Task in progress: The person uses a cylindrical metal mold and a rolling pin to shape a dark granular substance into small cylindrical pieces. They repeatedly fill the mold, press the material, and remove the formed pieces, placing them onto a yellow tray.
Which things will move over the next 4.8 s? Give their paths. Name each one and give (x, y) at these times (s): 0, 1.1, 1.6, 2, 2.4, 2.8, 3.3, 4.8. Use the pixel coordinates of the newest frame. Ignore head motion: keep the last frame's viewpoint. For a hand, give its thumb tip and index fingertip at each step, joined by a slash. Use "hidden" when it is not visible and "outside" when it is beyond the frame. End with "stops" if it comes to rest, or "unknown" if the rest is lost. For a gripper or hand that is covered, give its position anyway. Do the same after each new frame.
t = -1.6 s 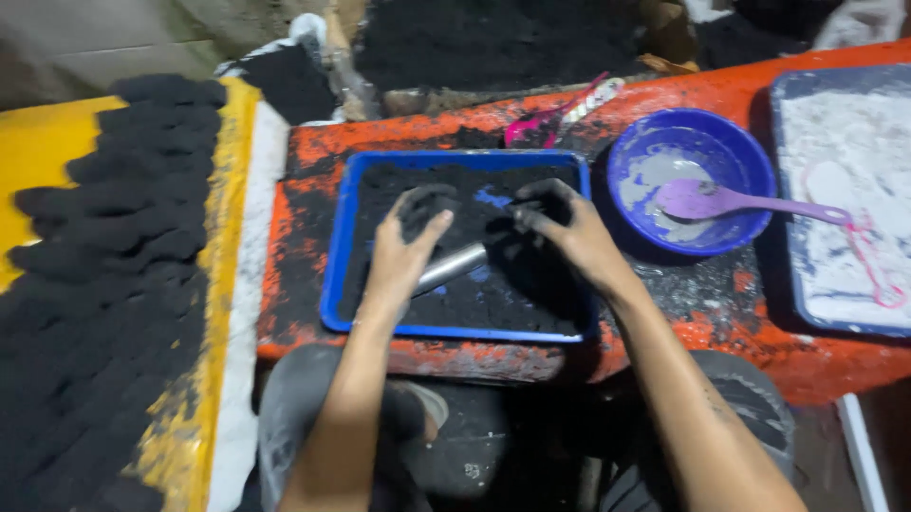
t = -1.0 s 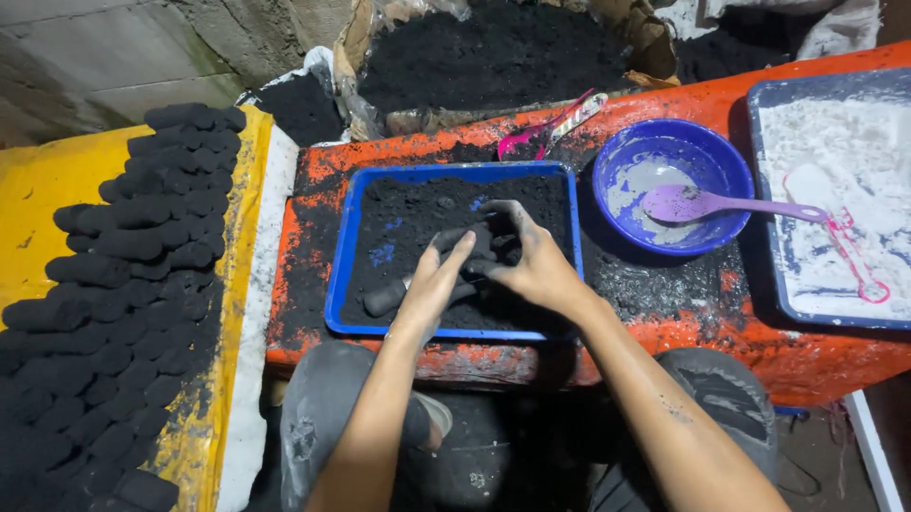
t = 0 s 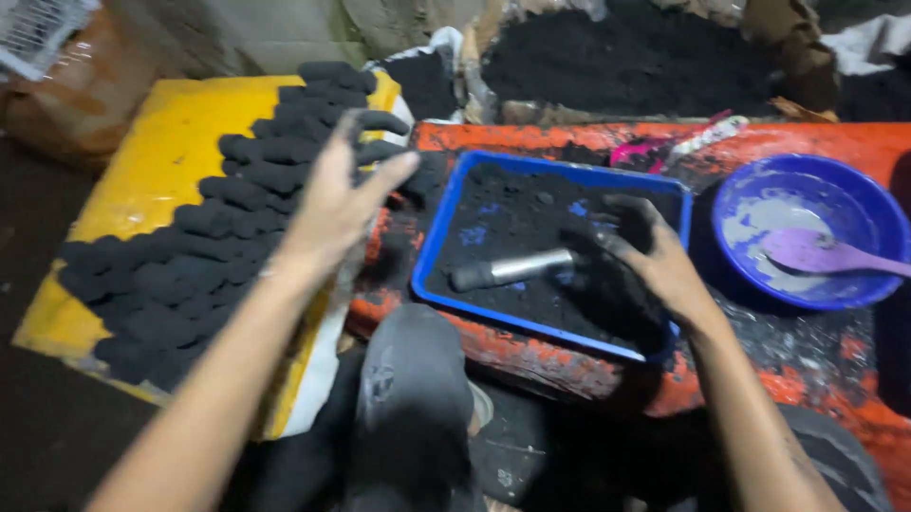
cylindrical metal mold tube: (531, 265) (531, 265) (531, 265) (531, 265) (573, 219) (555, 199) (557, 202) (600, 218)
black plunger rod: (473, 276) (473, 276) (473, 276) (473, 276) (519, 262) (571, 245) (628, 220) (728, 216)
formed charcoal briquette: (373, 149) (161, 242) hidden hidden hidden hidden hidden hidden
left hand: (409, 154)/(396, 120) (207, 252)/(154, 200) (242, 202)/(220, 160) (500, 257)/(502, 212) (558, 248)/(541, 215) (562, 196)/(505, 193) (547, 190)/(534, 207) (565, 224)/(550, 218)
right hand: (595, 236)/(607, 203) (594, 240)/(596, 219) (604, 228)/(608, 207) (618, 233)/(619, 217) (611, 238)/(615, 213) (582, 265)/(606, 215) (628, 226)/(655, 195) (788, 178)/(789, 181)

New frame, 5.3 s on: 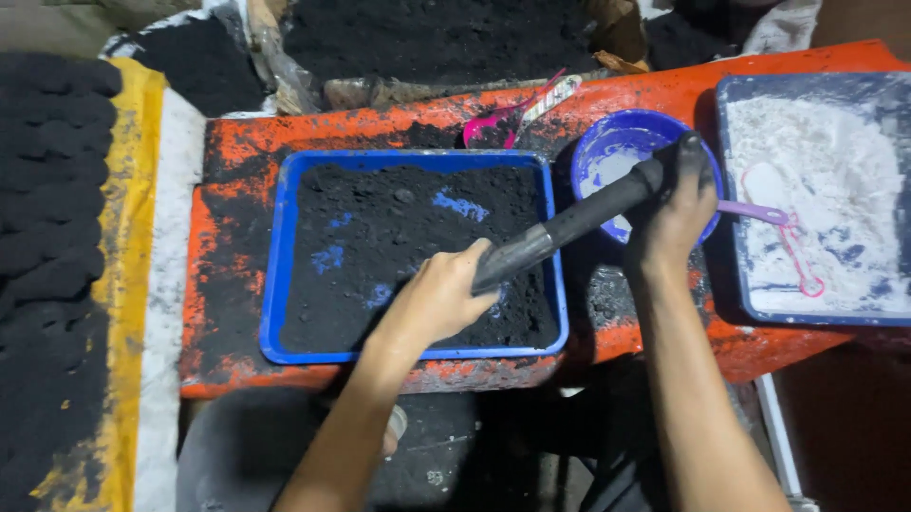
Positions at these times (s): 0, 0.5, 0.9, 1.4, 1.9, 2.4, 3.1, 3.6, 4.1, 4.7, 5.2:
cylindrical metal mold tube: (510, 257) (465, 236) (430, 262) (367, 172) (287, 153) (304, 157) (273, 153) (291, 154) (293, 155) (315, 160) (317, 162)
black plunger rod: (609, 202) (573, 193) (706, 107) (498, 203) (460, 203) stops
left hand: (492, 301)/(487, 251) (447, 270)/(443, 220) (432, 303)/(418, 287) (401, 203)/(388, 198) (336, 163)/(326, 176) (354, 174)/(342, 185) (332, 169)/(316, 174) (341, 166)/(331, 178) (339, 167)/(325, 181) (355, 176)/(344, 184) (355, 176)/(347, 179)
right hand: (697, 142)/(672, 157) (654, 146)/(639, 168) (737, 142)/(730, 145) (531, 236)/(550, 175) (363, 322)/(341, 279) (407, 263)/(405, 241) (322, 342)/(316, 325) (442, 287)/(436, 265) (405, 316)/(401, 231) (435, 255)/(435, 236) (436, 254)/(432, 214)

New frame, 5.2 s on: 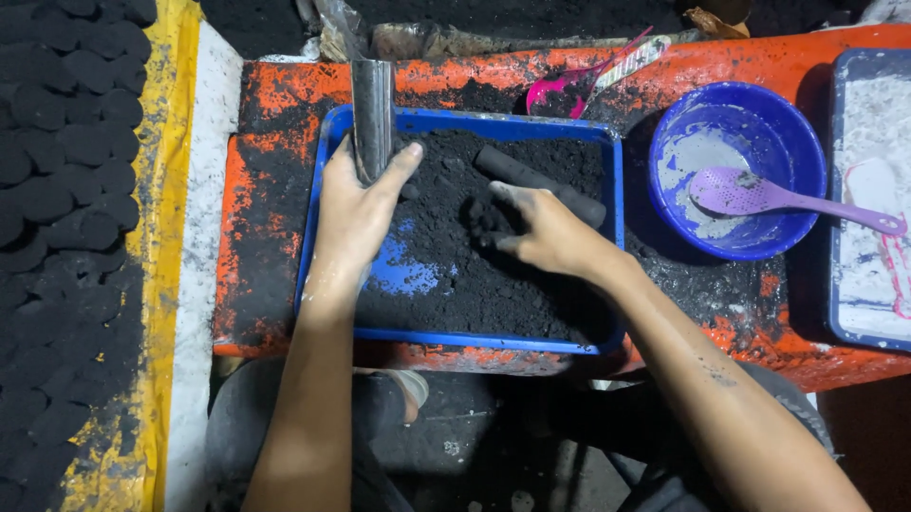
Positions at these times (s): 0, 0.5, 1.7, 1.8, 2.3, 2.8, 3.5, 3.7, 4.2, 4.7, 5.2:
cylindrical metal mold tube: (373, 121) (372, 120) (374, 121) (380, 120) (383, 121) (383, 125) (399, 128) stops
left hand: (414, 141)/(403, 144) (416, 138)/(399, 139) (414, 142)/(399, 141) (422, 144)/(404, 140) (421, 146)/(406, 152) (421, 143)/(406, 144) (437, 150)/(411, 142) stops
right hand: (491, 235)/(488, 189) (494, 233)/(482, 203) (484, 257)/(475, 216) (443, 312)/(439, 237) (479, 250)/(473, 229) (533, 267)/(516, 224) (527, 271)/(515, 242) (516, 258)/(511, 230) (516, 245)/(510, 220) (529, 239)/(527, 229) (564, 309)/(572, 288)

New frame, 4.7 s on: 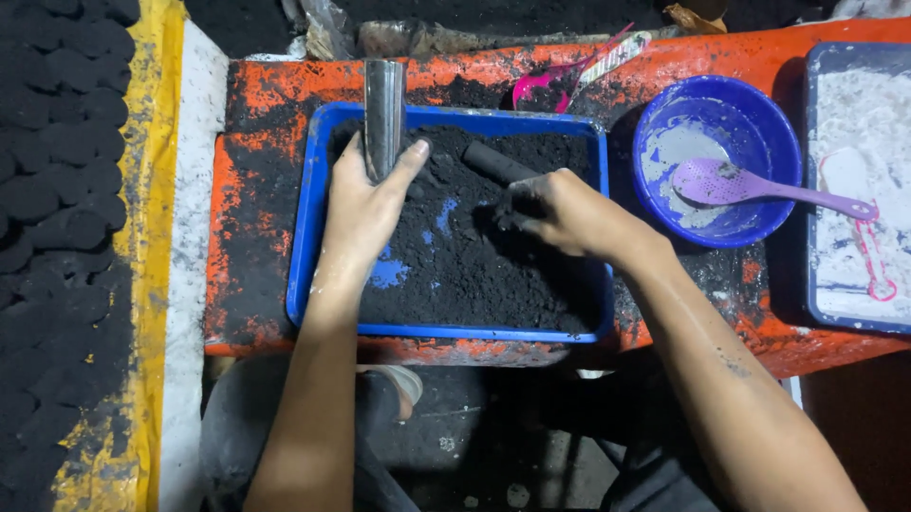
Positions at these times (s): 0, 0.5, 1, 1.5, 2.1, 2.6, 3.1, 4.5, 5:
cylindrical metal mold tube: (384, 119) (387, 120) (394, 121) (392, 122) (391, 123) (390, 125) (413, 124) (438, 205) (408, 203)
left hand: (421, 141)/(402, 135) (424, 142)/(407, 144) (429, 145)/(409, 147) (427, 143)/(410, 144) (426, 144)/(409, 144) (429, 151)/(407, 146) (441, 147)/(378, 99) (468, 213)/(422, 174) (432, 208)/(384, 169)
right hand: (518, 230)/(516, 221) (554, 299)/(561, 278) (530, 225)/(546, 219) (494, 251)/(485, 226) (499, 233)/(499, 204) (455, 308)/(425, 244) (457, 219)/(473, 196) (465, 312)/(452, 264) (470, 219)/(475, 204)

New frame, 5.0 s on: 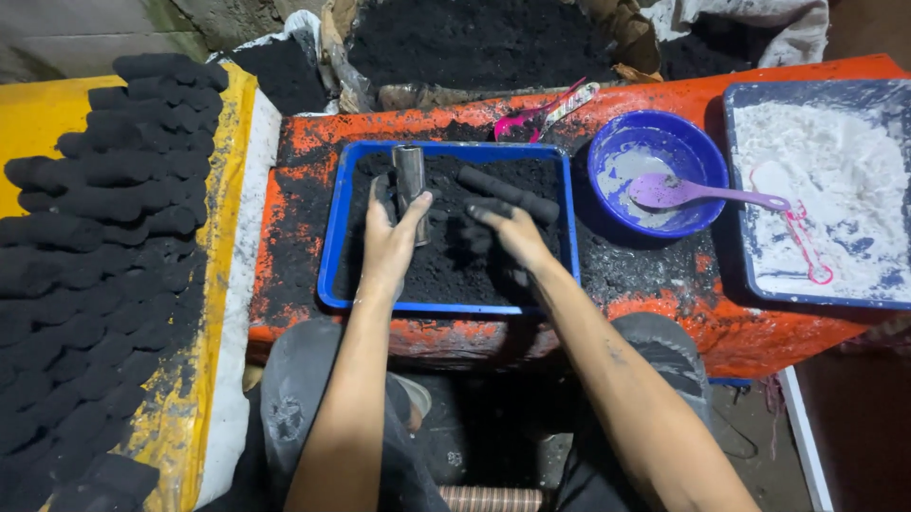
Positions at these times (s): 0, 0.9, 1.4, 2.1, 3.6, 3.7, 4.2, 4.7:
cylindrical metal mold tube: (411, 191) (422, 202) (403, 194) (420, 197) (468, 219) (459, 216) (449, 218) (462, 216)
left hand: (428, 189)/(395, 170) (446, 214)/(404, 192) (427, 203)/(377, 182) (441, 209)/(395, 185) (479, 238)/(456, 200) (479, 234)/(445, 199) stops
right hand: (460, 211)/(466, 205) (493, 230)/(491, 213) (472, 293)/(456, 273) (494, 296)/(481, 258) (492, 179)/(489, 170) (503, 232)/(507, 203) (488, 296)/(485, 276) (491, 176)/(495, 183)

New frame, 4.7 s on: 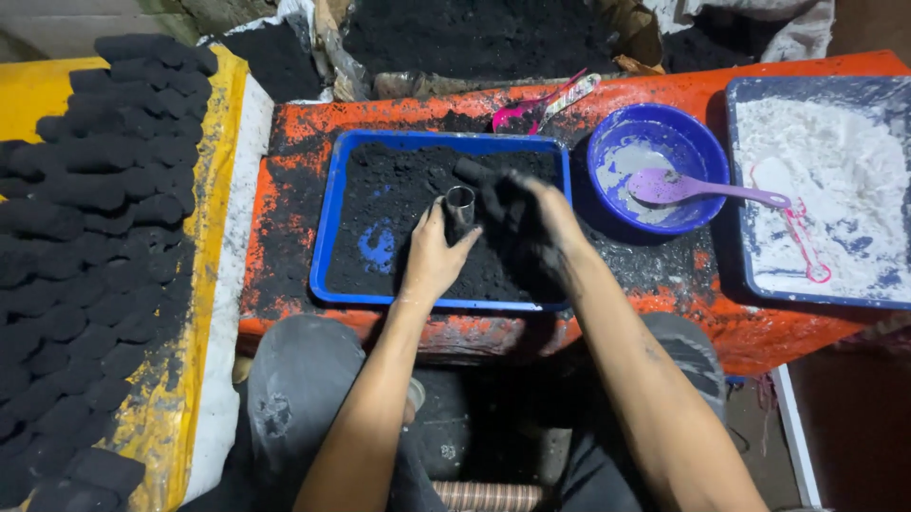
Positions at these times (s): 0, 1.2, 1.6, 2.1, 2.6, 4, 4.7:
cylindrical metal mold tube: (460, 210) (475, 212) (425, 202) (424, 204) (474, 211) (446, 209) (468, 217)
left hand: (474, 229)/(443, 198) (486, 234)/(461, 197) (447, 222)/(420, 198) (447, 219)/(423, 202) (486, 232)/(458, 198) (466, 228)/(442, 210) (475, 242)/(455, 215)
right hand: (489, 169)/(493, 176) (515, 123)/(476, 142) (464, 258)/(463, 231) (477, 296)/(475, 286) (517, 128)/(513, 134) (497, 287)/(502, 278) (522, 133)/(517, 153)

